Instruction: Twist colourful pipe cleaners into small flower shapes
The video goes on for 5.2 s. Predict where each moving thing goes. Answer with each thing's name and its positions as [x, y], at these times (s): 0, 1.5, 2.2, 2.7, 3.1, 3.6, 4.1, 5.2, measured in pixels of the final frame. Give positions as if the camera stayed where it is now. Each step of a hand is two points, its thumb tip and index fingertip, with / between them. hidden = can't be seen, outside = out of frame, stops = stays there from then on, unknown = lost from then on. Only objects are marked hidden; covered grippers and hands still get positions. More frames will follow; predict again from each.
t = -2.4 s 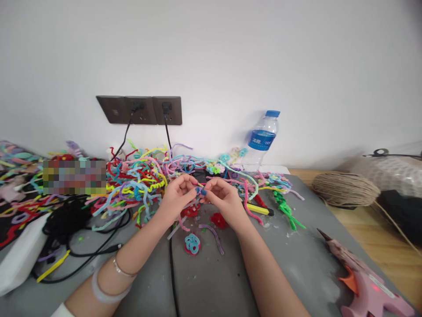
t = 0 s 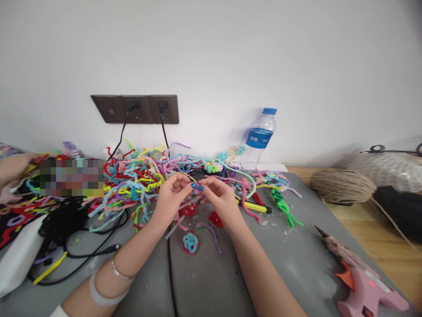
left hand: [196, 184]/[189, 184] [200, 190]/[198, 191] [197, 191]/[197, 190] [199, 192]/[199, 194] [198, 193]/[196, 197] [198, 186]/[199, 189] [200, 192]/[199, 188] [196, 185]/[195, 185]

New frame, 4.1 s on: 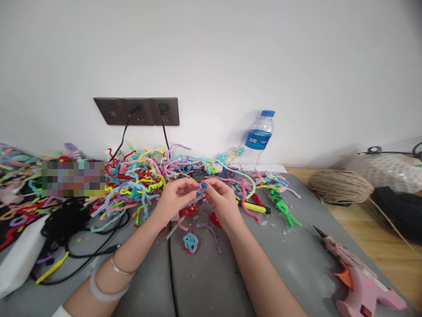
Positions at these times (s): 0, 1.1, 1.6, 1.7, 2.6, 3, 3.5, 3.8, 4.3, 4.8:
left hand: [200, 193]/[199, 188] [196, 186]/[195, 185] [195, 188]/[196, 188] [195, 189]/[196, 189] [199, 186]/[196, 187] [203, 193]/[198, 194] [203, 196]/[200, 199] [201, 193]/[198, 200] stops
right hand: [203, 183]/[202, 185] [201, 185]/[199, 184] [198, 188]/[198, 194] [198, 190]/[198, 195] [200, 185]/[201, 189] [202, 187]/[203, 195] [200, 193]/[198, 191] [201, 192]/[200, 191] [202, 192]/[202, 191] [204, 188]/[201, 189]

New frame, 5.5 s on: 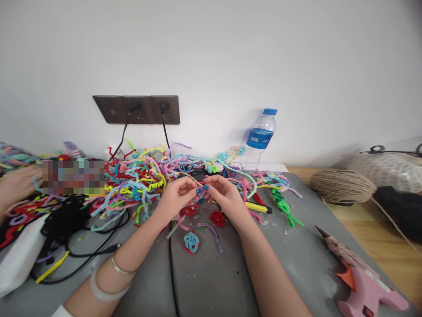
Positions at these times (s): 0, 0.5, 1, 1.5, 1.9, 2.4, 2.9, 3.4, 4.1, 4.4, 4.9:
left hand: [200, 190]/[197, 190] [197, 193]/[198, 196] [195, 192]/[198, 195] [197, 193]/[199, 189] [198, 193]/[202, 194] [196, 196]/[201, 201] [197, 198]/[201, 202] [196, 194]/[199, 198] [196, 191]/[196, 195] [195, 186]/[197, 189] [197, 185]/[198, 190]
right hand: [203, 185]/[202, 185] [202, 188]/[201, 189] [200, 191]/[200, 189] [202, 187]/[202, 187] [203, 187]/[200, 189] [202, 189]/[198, 191] [201, 191]/[197, 193] [202, 188]/[199, 189] [200, 189]/[200, 191] [201, 186]/[201, 187] [203, 183]/[204, 184]

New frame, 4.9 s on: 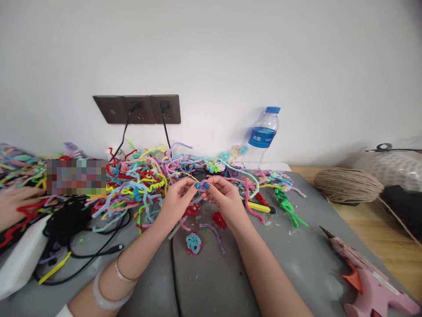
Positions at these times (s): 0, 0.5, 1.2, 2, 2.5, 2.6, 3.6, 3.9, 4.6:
left hand: [199, 185]/[200, 190] [197, 191]/[197, 196] [198, 186]/[199, 193] [194, 189]/[196, 190] [194, 190]/[199, 189] [194, 193]/[200, 192] [193, 193]/[195, 186] [193, 193]/[197, 190] [196, 187]/[191, 192]
right hand: [205, 183]/[206, 184] [202, 188]/[203, 189] [201, 187]/[204, 190] [200, 189]/[202, 190] [202, 193]/[202, 193] [202, 195]/[202, 194] [198, 192]/[201, 191] [197, 193]/[199, 194] [200, 190]/[202, 189]

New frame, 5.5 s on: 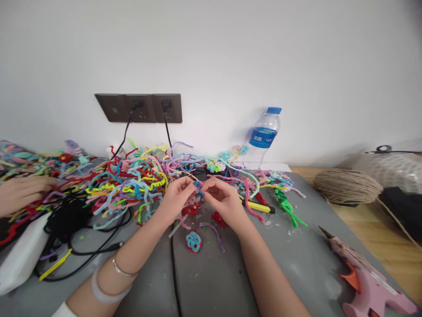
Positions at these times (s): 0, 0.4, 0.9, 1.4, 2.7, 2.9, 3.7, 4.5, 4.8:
small purple pipe cleaner flower: [198, 186] [200, 187] [200, 187] [203, 186] [206, 184] [206, 182] [202, 187] stops
left hand: [201, 183]/[192, 191] [201, 183]/[195, 191] [200, 182]/[195, 190] [201, 184]/[200, 190] [201, 186]/[203, 187] [197, 183]/[202, 184] [202, 186]/[202, 185] [205, 188]/[203, 188] [203, 185]/[200, 184]
right hand: [201, 192]/[203, 193] [201, 193]/[205, 193] [201, 192]/[203, 194] [206, 188]/[206, 191] [213, 181]/[214, 182] [215, 179]/[216, 181] [206, 185]/[207, 186] [205, 184]/[207, 188] [202, 186]/[205, 186]

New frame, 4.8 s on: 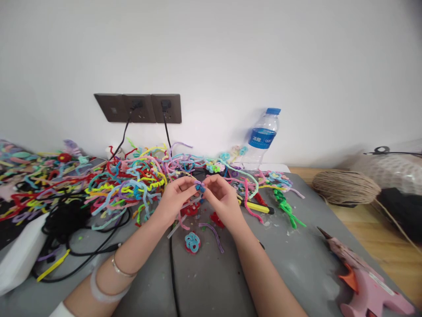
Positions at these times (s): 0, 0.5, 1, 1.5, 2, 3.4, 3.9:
small purple pipe cleaner flower: [200, 188] [185, 174] [199, 187] [203, 194] [205, 194] [209, 192] [206, 197]
pale pink pipe cleaner: hidden hidden hidden hidden hidden [217, 178] [197, 202]
left hand: [202, 186]/[199, 185] [185, 174]/[181, 175] [197, 185]/[197, 181] [201, 198]/[203, 194] [201, 198]/[199, 197] [201, 185]/[212, 176] [191, 198]/[190, 210]
right hand: [201, 187]/[204, 187] [217, 177]/[216, 175] [202, 186]/[203, 186] [206, 183]/[206, 186] [209, 180]/[209, 184] [218, 183]/[205, 189] [214, 181]/[205, 186]

